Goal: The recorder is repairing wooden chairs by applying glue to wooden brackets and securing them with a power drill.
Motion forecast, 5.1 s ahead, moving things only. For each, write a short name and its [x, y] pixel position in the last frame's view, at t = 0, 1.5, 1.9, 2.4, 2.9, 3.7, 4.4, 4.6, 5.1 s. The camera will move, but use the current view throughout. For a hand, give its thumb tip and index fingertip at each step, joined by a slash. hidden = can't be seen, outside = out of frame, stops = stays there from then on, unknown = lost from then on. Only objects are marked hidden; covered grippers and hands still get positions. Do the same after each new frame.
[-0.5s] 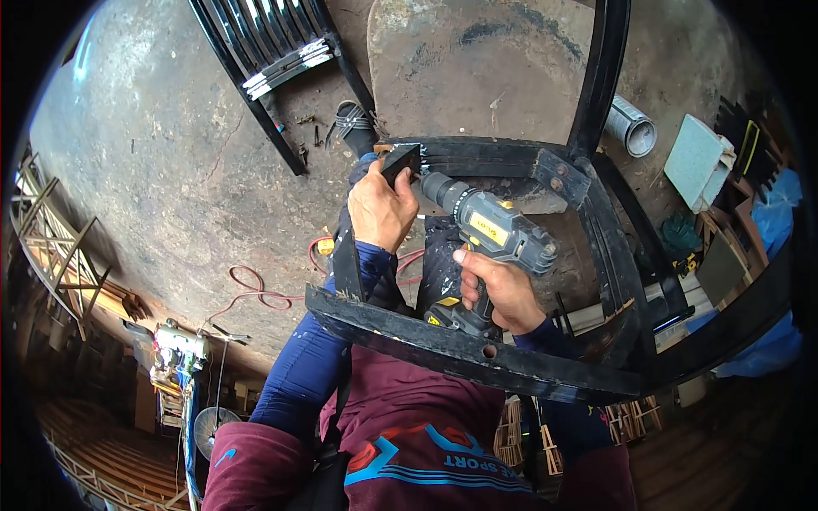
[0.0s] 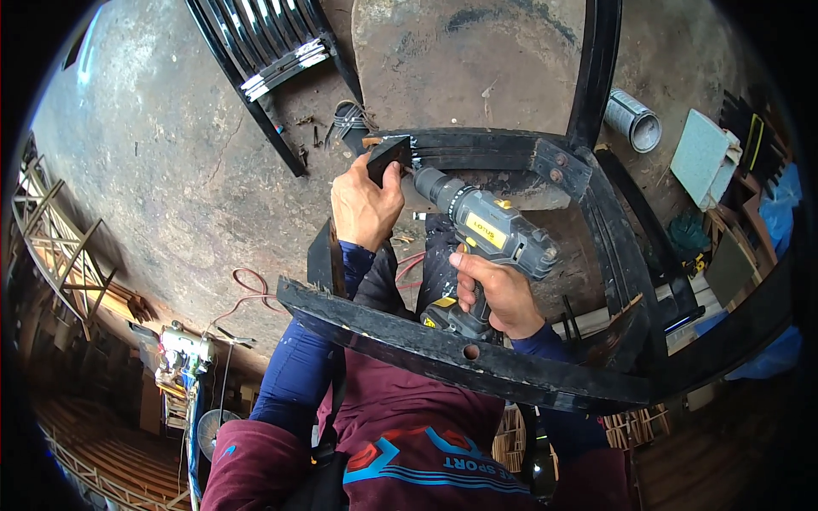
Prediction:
grey and yellow cordless drill: [486, 227] [430, 59] stops
right hand: [458, 254]/[452, 259] [464, 73]/[457, 29] [446, 121]/[454, 115] [411, 160]/[418, 176] [409, 163]/[416, 173] [412, 167]/[417, 178] [415, 166]/[421, 171] [411, 166]/[420, 178] [415, 170]/[417, 166]

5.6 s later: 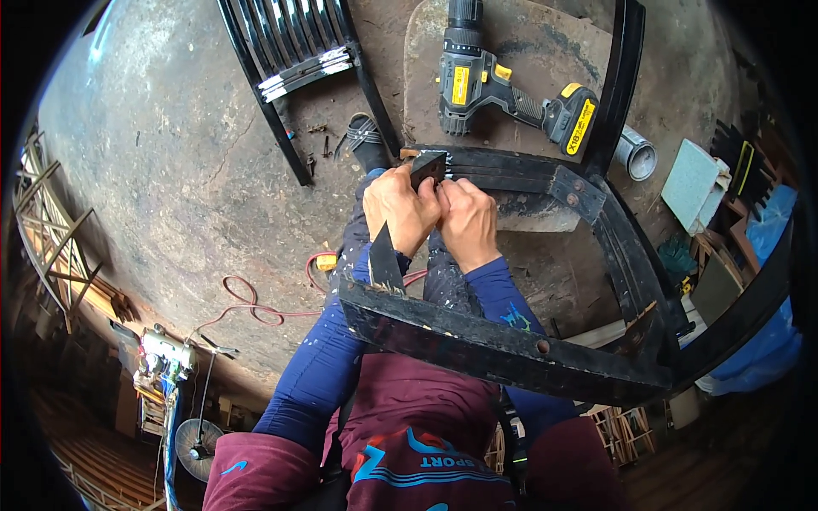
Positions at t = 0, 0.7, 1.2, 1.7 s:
right hand: [446, 190]/[446, 185] [455, 187]/[452, 177] [460, 154]/[463, 149] [451, 151]/[455, 154]

